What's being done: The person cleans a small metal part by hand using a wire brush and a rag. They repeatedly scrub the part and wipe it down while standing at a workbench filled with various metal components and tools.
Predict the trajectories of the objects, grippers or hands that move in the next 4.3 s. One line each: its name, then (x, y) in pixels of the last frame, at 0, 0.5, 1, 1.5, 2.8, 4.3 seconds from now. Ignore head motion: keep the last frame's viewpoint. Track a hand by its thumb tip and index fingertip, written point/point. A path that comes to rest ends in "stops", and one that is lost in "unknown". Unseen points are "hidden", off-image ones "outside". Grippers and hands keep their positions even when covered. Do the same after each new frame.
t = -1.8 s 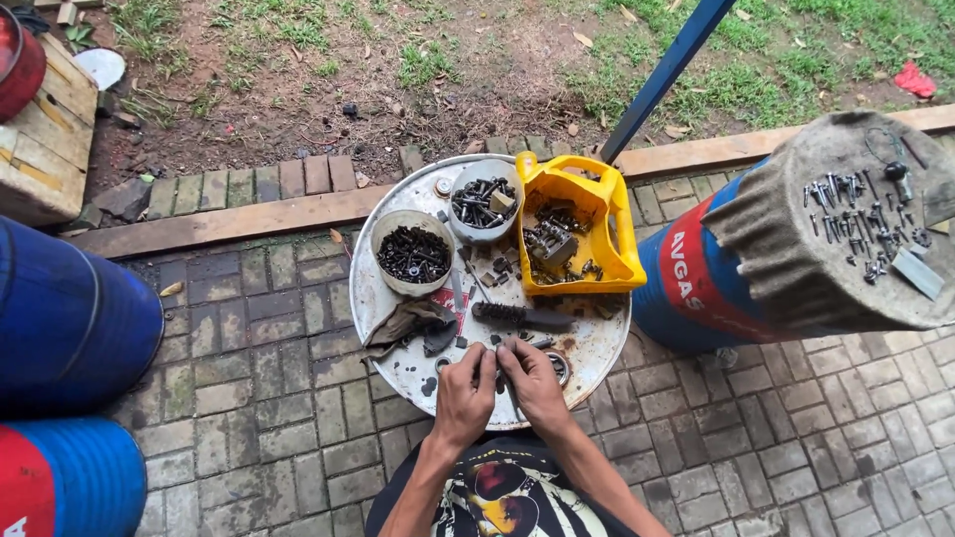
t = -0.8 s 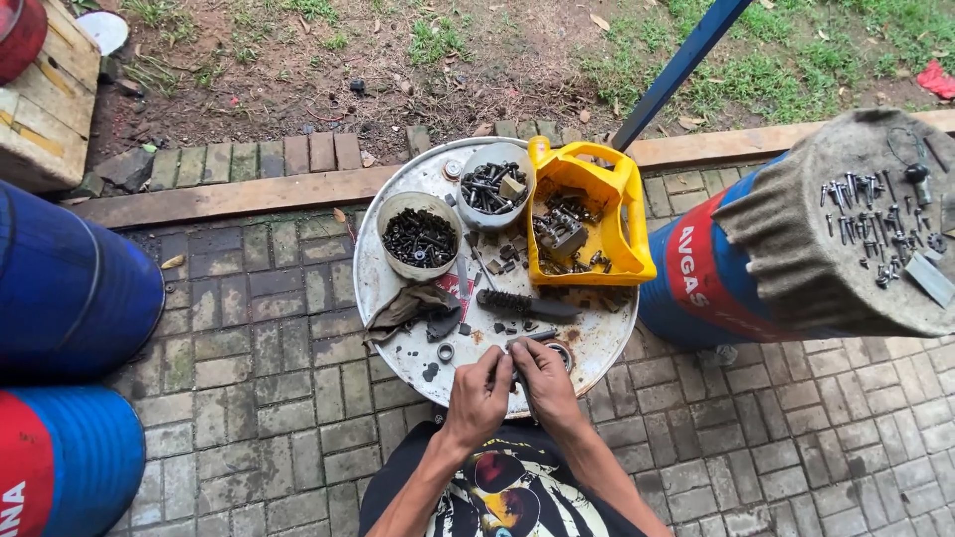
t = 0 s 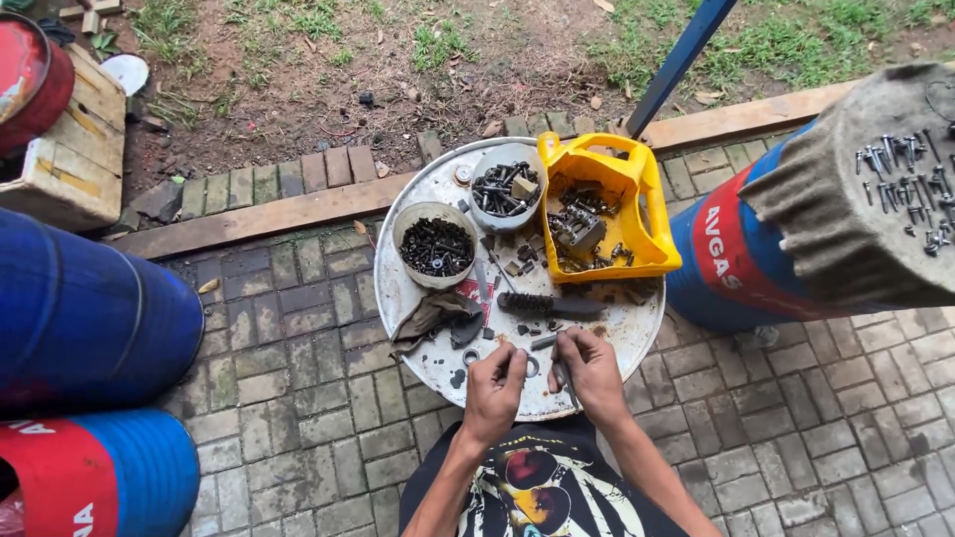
small metal part with ring hole: (509, 352) (512, 351) (530, 374) (530, 367) (516, 357) (529, 358)
thin metal blade with sandpaper: (564, 376) (564, 383) (543, 385) (545, 385) (531, 355) (544, 375)
right hand: (558, 339)/(553, 359) (562, 360)/(561, 362) (543, 378)/(536, 379) (541, 373)/(541, 376) (528, 353)/(521, 359) (543, 343)/(533, 352)

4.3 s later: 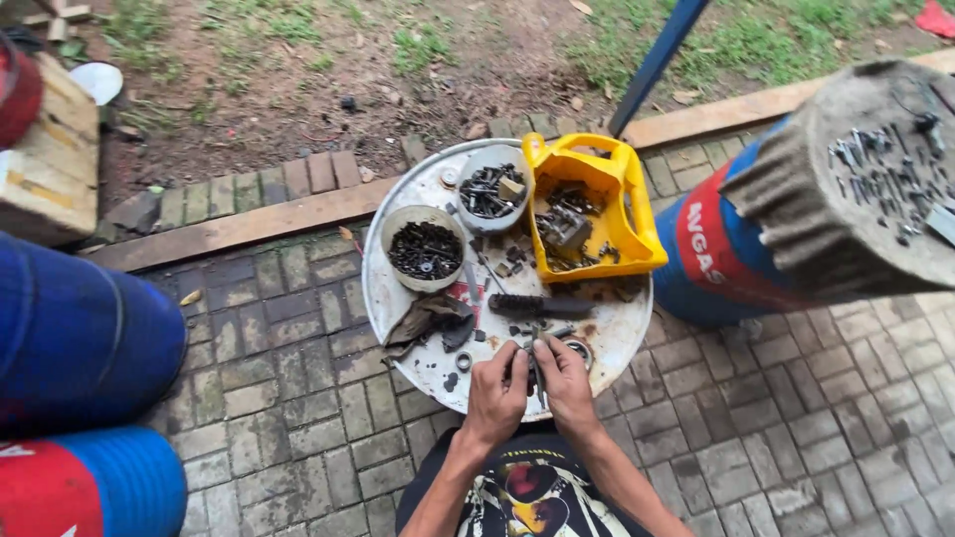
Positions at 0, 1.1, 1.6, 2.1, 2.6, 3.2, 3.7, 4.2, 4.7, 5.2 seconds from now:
small metal part with ring hole: (522, 357) (512, 366) (504, 355) (503, 362) (505, 367) (515, 370) (506, 375) (512, 379) (521, 387) (506, 397)
thin metal blade with sandpaper: (537, 373) (526, 376) (515, 372) (518, 372) (521, 382) (529, 380) (518, 372) (524, 383) (533, 401) (555, 395)
left hand: (524, 354)/(522, 374) (515, 366)/(513, 384) (508, 356)/(506, 378) (507, 362)/(507, 382) (509, 362)/(506, 381) (520, 372)/(519, 387) (507, 377)/(509, 398) (513, 377)/(511, 403) (526, 393)/(523, 412) (505, 394)/(500, 421)
right hand: (536, 342)/(526, 350) (520, 351)/(509, 352) (512, 345)/(498, 351) (512, 372)/(508, 368) (513, 370)/(513, 373) (524, 356)/(510, 359) (511, 368)/(506, 380) (519, 383)/(521, 389) (526, 374)/(516, 385) (548, 362)/(549, 396)

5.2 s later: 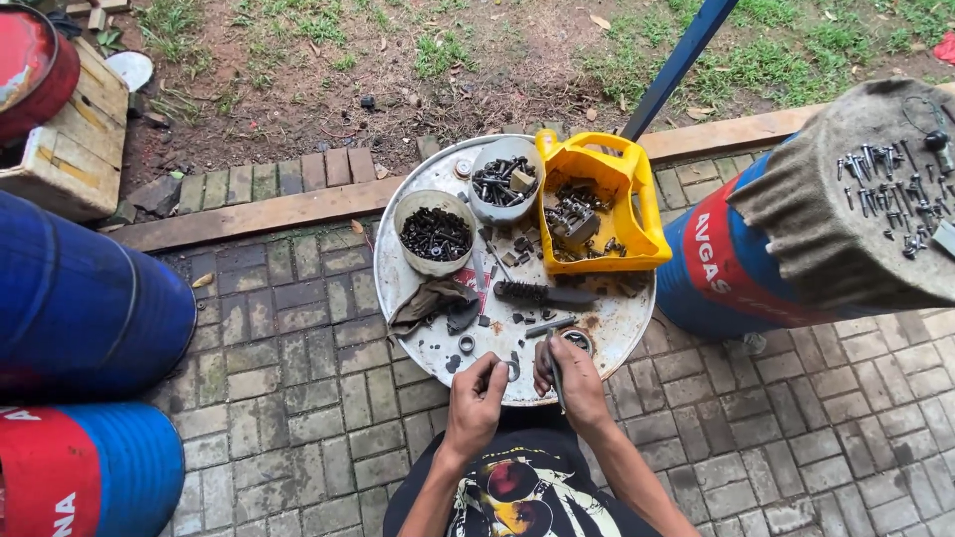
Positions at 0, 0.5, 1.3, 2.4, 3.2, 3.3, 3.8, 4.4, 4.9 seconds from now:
small metal part with ring hole: (507, 368) (519, 370) (511, 365) (517, 360) (523, 359) (521, 360) (523, 379) stops
thin metal blade with sandpaper: (555, 370) (531, 371) (523, 360) (523, 352) (530, 354) (530, 356) (537, 379) (553, 393) (548, 395)
left hand: (507, 365)/(500, 392) (516, 365)/(506, 394) (504, 362)/(504, 384) (522, 368)/(520, 383) (528, 371)/(519, 387) (523, 367)/(521, 383) (524, 378)/(519, 399) (522, 378)/(516, 402) (536, 389)/(532, 404)
right hand: (550, 338)/(549, 372) (529, 364)/(527, 369) (522, 362)/(513, 361) (522, 352)/(527, 370) (528, 355)/(533, 373) (528, 363)/(524, 370) (533, 376)/(530, 386) (544, 380)/(539, 372) (540, 384)/(543, 390)

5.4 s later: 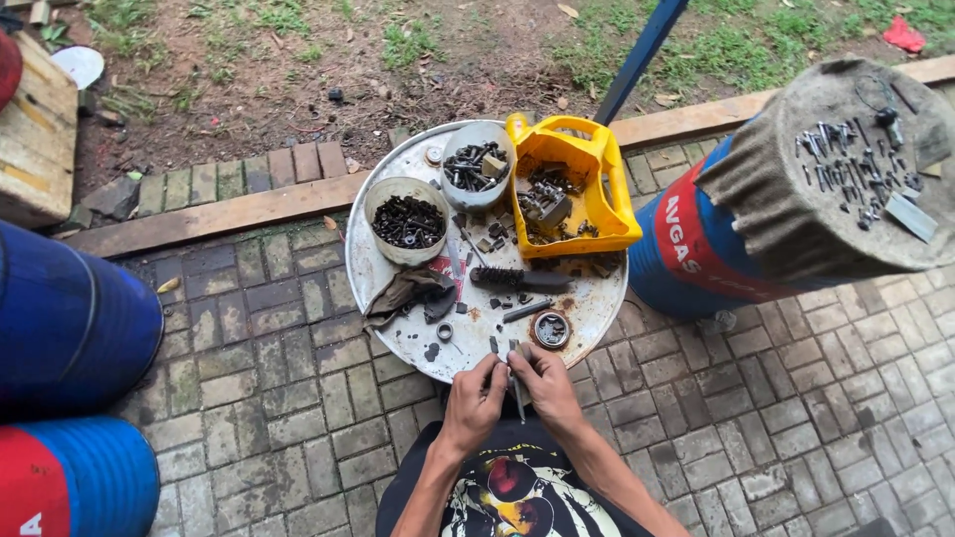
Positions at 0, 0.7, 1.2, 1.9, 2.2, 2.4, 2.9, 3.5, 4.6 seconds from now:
thin metal blade with sandpaper: (516, 374) (531, 368) (521, 364) (507, 348) (501, 338) (503, 338) (496, 342) (507, 350) (515, 353)
left hand: (506, 368)/(503, 388) (502, 365)/(497, 384) (501, 352)/(494, 375) (496, 347)/(493, 367) (493, 347)/(491, 366) (493, 346)/(491, 365) (487, 344)/(487, 364) (497, 350)/(495, 371) (511, 361)/(507, 380)
right hand: (508, 355)/(513, 372) (528, 335)/(521, 364) (516, 351)/(514, 350) (502, 345)/(494, 346) (499, 333)/(497, 345) (500, 341)/(497, 348) (492, 336)/(486, 337) (502, 342)/(495, 345) (512, 349)/(501, 350)

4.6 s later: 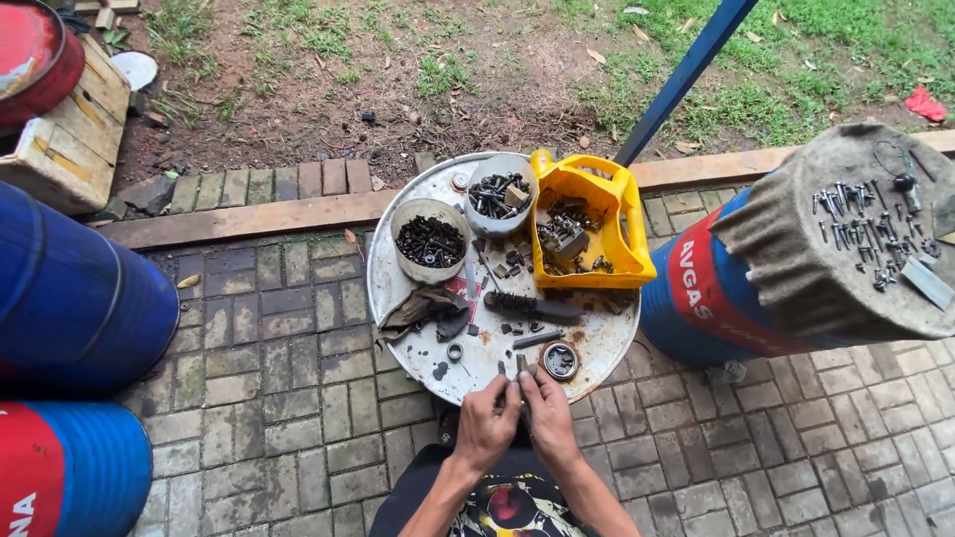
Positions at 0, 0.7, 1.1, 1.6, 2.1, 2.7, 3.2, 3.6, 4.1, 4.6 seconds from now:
thin metal blade with sandpaper: (524, 380) (513, 397) (519, 399) (520, 391) (520, 382) (515, 374) (515, 374) (514, 370) (513, 366) (537, 365)
left hand: (519, 387)/(514, 406) (497, 384)/(500, 408) (500, 384)/(497, 409) (508, 391)/(505, 412) (514, 395)/(513, 412) (510, 391)/(511, 407) (507, 383)/(507, 402) (509, 383)/(507, 400) (515, 389)/(510, 401) (500, 386)/(497, 410)
right hand: (521, 376)/(509, 375) (509, 388)/(498, 382) (516, 387)/(509, 384) (515, 384)/(508, 387) (517, 380)/(512, 386) (512, 375)/(512, 387) (513, 376)/(515, 383) (511, 373)/(512, 380) (511, 369)/(507, 376) (540, 364)/(529, 357)

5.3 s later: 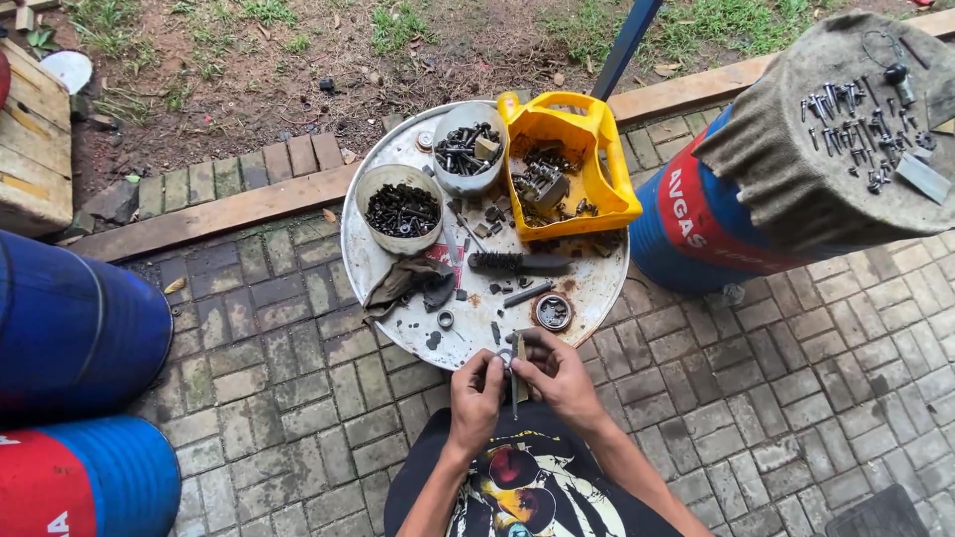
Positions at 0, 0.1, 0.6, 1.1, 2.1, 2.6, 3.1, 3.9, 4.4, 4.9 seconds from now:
small metal part with ring hole: (504, 358) (506, 361) (506, 364) (493, 347) (512, 344) (513, 337) (526, 327) (517, 298) (518, 295) (525, 301)
thin metal blade with sandpaper: (518, 370) (518, 370) (520, 363) (543, 340) (529, 335) (535, 345) (550, 331) (530, 297) (537, 289) (543, 301)
left hand: (500, 360)/(505, 381) (505, 363)/(509, 385) (510, 366)/(518, 387) (483, 343)/(501, 366) (513, 341)/(522, 356) (518, 341)/(533, 341) (529, 326)/(543, 328) (520, 298)/(534, 303) (515, 292)/(521, 305) (529, 298)/(537, 312)
right hand: (512, 365)/(512, 340) (510, 362)/(510, 364) (518, 356)/(516, 371) (542, 330)/(537, 329) (527, 332)/(529, 326) (531, 338)/(525, 336) (546, 331)/(536, 315) (528, 303)/(531, 289) (535, 288)/(533, 288) (536, 292)/(548, 298)

